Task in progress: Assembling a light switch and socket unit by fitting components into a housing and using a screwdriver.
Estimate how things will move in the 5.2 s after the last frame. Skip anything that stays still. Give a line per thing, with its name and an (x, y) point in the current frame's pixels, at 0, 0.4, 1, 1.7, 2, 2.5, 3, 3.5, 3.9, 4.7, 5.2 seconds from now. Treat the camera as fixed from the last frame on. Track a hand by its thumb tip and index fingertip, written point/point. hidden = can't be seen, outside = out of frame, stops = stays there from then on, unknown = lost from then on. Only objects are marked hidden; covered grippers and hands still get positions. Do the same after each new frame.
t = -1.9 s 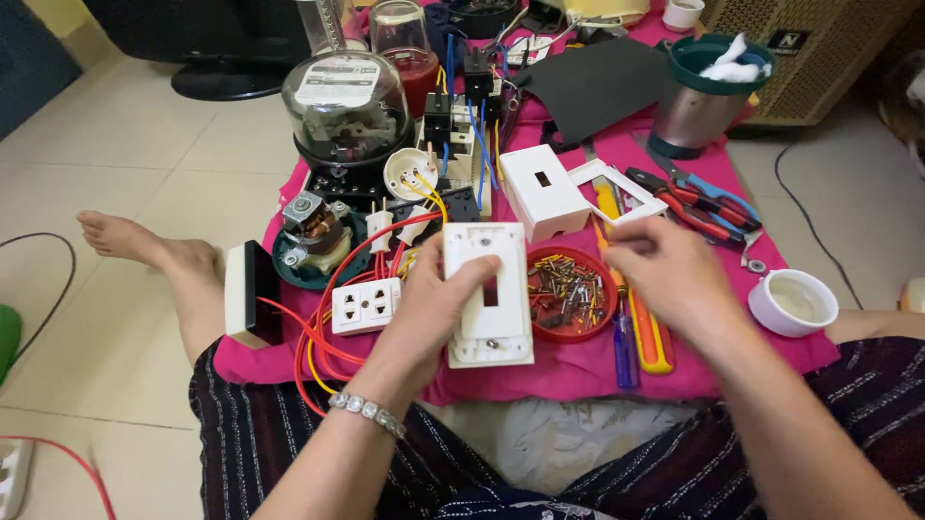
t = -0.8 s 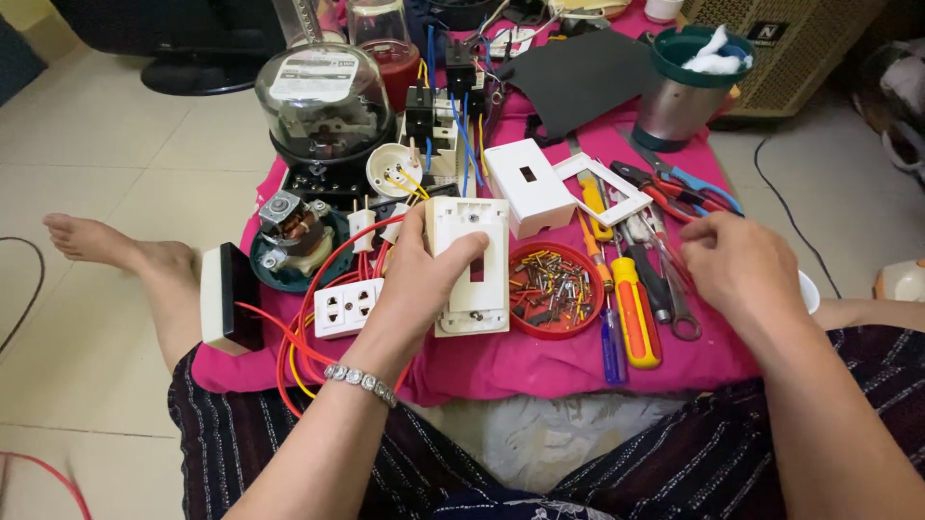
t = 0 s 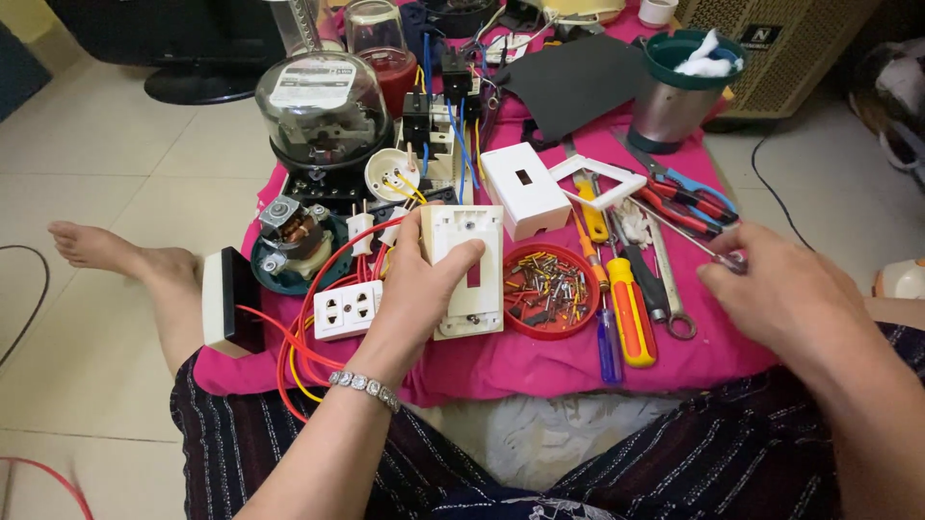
long red-handled screwdriver: (711, 251) (687, 294) (605, 301) (605, 296) (600, 290) (609, 311) (607, 305) (611, 299) (617, 309) (627, 308) (631, 306)
left hand: (471, 249)/(436, 207) (468, 247)/(434, 203) (468, 242)/(438, 211) (472, 243)/(445, 217) (472, 243)/(444, 213) (471, 244)/(441, 209) (475, 248)/(440, 204) (477, 248)/(443, 203) (481, 249)/(446, 204) stops
right hand: (708, 270)/(728, 257) (700, 312)/(719, 326) (623, 332)/(597, 307) (627, 330)/(598, 309) (634, 335)/(600, 289) (626, 308)/(582, 301) (624, 335)/(592, 307) (634, 326)/(622, 324) (637, 341)/(624, 324) (650, 352)/(634, 320) (662, 287)/(660, 338)

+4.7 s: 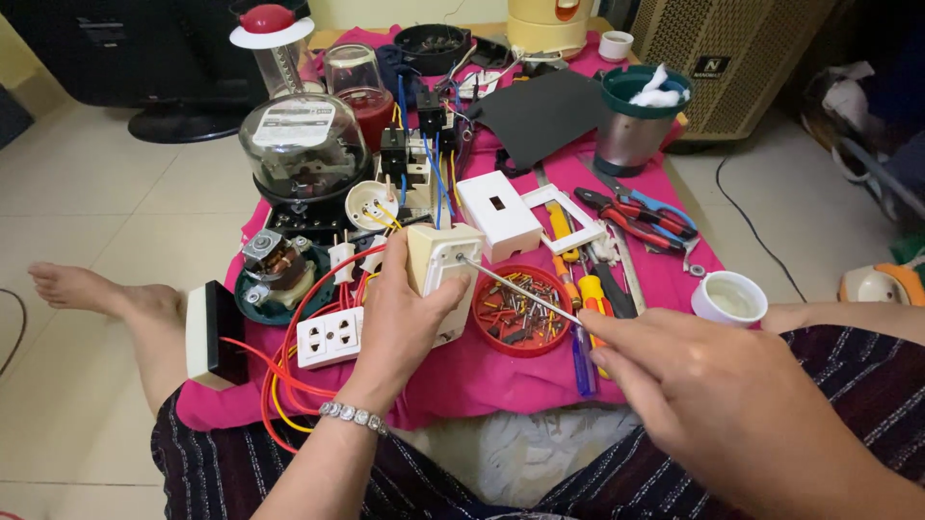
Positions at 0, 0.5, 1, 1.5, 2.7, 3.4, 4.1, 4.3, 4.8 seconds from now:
white switch housing with screwed faceplate: (444, 282) (438, 279) (439, 279) (431, 288) (434, 282) (437, 275) (485, 285) (481, 283) (469, 274)
long red-handled screwdriver: (585, 325) (592, 323) (586, 324) (579, 326) (564, 346) (567, 261) (539, 286) (533, 293) (528, 291)
left hand: (460, 283)/(425, 237) (454, 282)/(420, 238) (456, 282)/(417, 232) (447, 282)/(408, 222) (449, 283)/(415, 234) (443, 245)/(403, 212) (390, 226)/(454, 228) (441, 229)/(443, 224) (433, 222)/(411, 212)
right hand: (611, 366)/(595, 337) (621, 304)/(623, 352) (627, 310)/(627, 345) (600, 350)/(586, 339) (586, 348)/(545, 367) (561, 292)/(577, 326) (527, 295)/(505, 283) (525, 283)/(508, 270) (514, 307)/(499, 277)

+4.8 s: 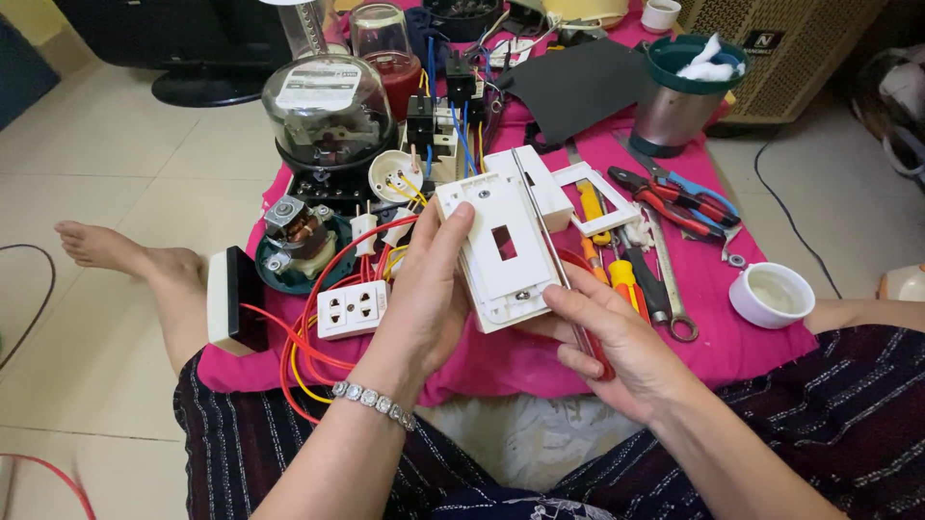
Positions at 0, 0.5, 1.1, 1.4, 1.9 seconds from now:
left hand: (469, 193)/(442, 183) (478, 206)/(454, 184) (458, 209)/(468, 201) (441, 200)/(471, 177) (442, 200)/(472, 181)

